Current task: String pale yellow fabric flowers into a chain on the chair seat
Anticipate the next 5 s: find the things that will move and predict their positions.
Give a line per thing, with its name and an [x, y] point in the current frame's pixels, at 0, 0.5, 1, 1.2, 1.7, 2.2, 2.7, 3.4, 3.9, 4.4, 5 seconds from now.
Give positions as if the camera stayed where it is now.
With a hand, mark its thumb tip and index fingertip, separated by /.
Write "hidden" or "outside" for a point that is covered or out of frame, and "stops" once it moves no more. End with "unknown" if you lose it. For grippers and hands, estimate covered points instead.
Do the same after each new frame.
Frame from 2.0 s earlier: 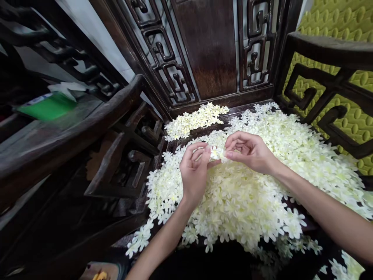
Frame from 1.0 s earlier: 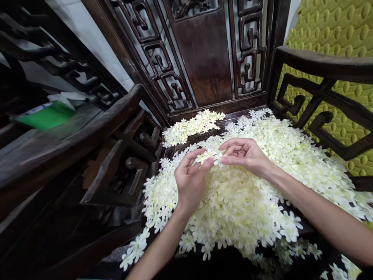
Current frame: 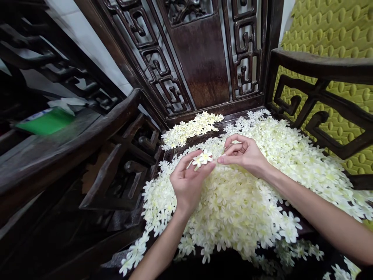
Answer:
pale yellow fabric flower: [203, 159] [203, 162] [199, 162] [199, 162] [200, 162] [196, 160] [197, 159] [199, 160] [199, 157] [205, 156] [195, 161]
left hand: [213, 163]/[200, 152] [216, 166]/[203, 155] [213, 164]/[198, 155] [214, 164]/[199, 155] [215, 164]/[200, 155] [208, 163]/[194, 153] [209, 161]/[193, 152] [212, 164]/[198, 153] [209, 161]/[196, 150] [207, 160]/[201, 148] [206, 158]/[203, 154]
right hand: [220, 163]/[225, 148] [216, 160]/[216, 152] [219, 160]/[217, 150] [219, 161]/[217, 150] [220, 163]/[219, 152] [222, 159]/[222, 145] [221, 159]/[223, 145] [219, 162]/[222, 149] [239, 131]/[240, 130] [217, 161]/[218, 151] [227, 152]/[227, 146]

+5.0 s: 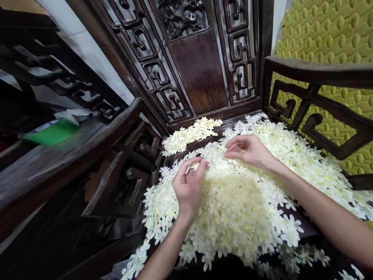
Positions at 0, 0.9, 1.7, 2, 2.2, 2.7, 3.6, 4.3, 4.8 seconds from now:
pale yellow fabric flower: [194, 166] [204, 171] hidden hidden hidden hidden [204, 173] stops
left hand: [205, 163]/[202, 159] [212, 170]/[213, 166] [212, 170]/[212, 166] [212, 169]/[212, 168] [211, 167]/[212, 168] [212, 166]/[213, 165] [217, 168]/[216, 165] [217, 167]/[217, 166] [214, 166]/[214, 166]
right hand: [226, 157]/[226, 151] [220, 164]/[218, 164] [220, 172]/[219, 160] [219, 174]/[223, 158] [220, 173]/[222, 159] [220, 173]/[225, 160] [220, 175]/[221, 161] [217, 165]/[219, 159] [217, 169]/[220, 156]

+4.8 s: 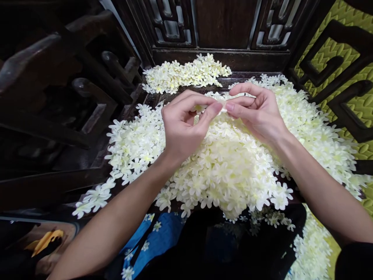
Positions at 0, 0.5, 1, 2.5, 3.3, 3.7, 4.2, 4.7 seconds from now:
left hand: [221, 104]/[219, 107] [224, 106]/[223, 110] [220, 102]/[222, 109] [221, 108]/[222, 112] [220, 106]/[220, 113] [222, 108]/[224, 114] [221, 103]/[224, 115] [221, 107]/[222, 111]
right hand: [225, 107]/[231, 95] [227, 107]/[235, 92] [229, 100]/[238, 91] [229, 103]/[237, 91] [227, 103]/[237, 96] [229, 103]/[238, 94] [225, 105]/[239, 97] [231, 101]/[239, 95]

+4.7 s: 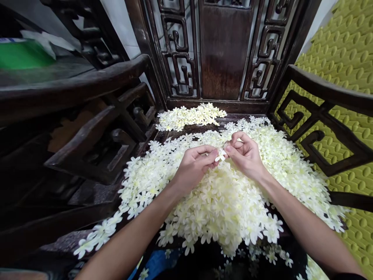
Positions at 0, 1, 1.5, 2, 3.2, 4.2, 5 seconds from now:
pale yellow fabric flower: hidden [202, 152] [202, 151] [203, 152] [205, 151] [205, 153] [208, 142]
left hand: [220, 152]/[220, 154] [220, 153]/[219, 150] [219, 150]/[217, 149] [219, 153]/[219, 152] [220, 148]/[220, 149] [220, 153]/[221, 152] [211, 147]/[211, 129]
right hand: [227, 150]/[232, 145] [225, 154]/[229, 138] [224, 153]/[227, 141] [225, 153]/[232, 142] [226, 152]/[234, 144] [225, 158]/[234, 146] [228, 148]/[233, 143]

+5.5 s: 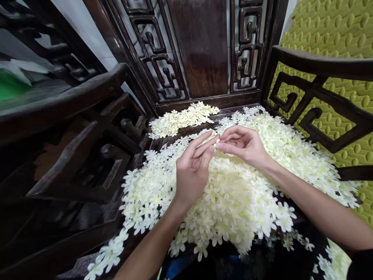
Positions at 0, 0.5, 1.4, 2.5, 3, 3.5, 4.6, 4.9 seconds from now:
left hand: [216, 151]/[210, 132] [218, 151]/[213, 145] stops

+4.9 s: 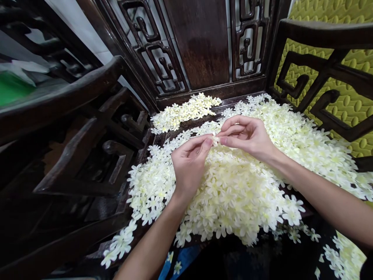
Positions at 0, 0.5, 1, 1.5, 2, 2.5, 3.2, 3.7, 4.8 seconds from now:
pale yellow fabric flower: [215, 140] [213, 140] [207, 138] [214, 138] [214, 138] [214, 139] [217, 142] [205, 138] [214, 139]
left hand: [213, 139]/[213, 137] [210, 139]/[210, 137] [205, 136]/[205, 135] [211, 139]/[212, 136] [212, 138]/[211, 136] [213, 139]/[213, 135] [214, 141]/[216, 139] [204, 136]/[208, 139] [213, 140]/[214, 141]
right hand: [221, 147]/[222, 131] [227, 138]/[231, 127] [225, 129]/[236, 122] [219, 146]/[223, 130] [224, 142]/[226, 127] [221, 147]/[221, 129] [221, 145]/[228, 130] [224, 140]/[229, 129] [219, 147]/[220, 129]

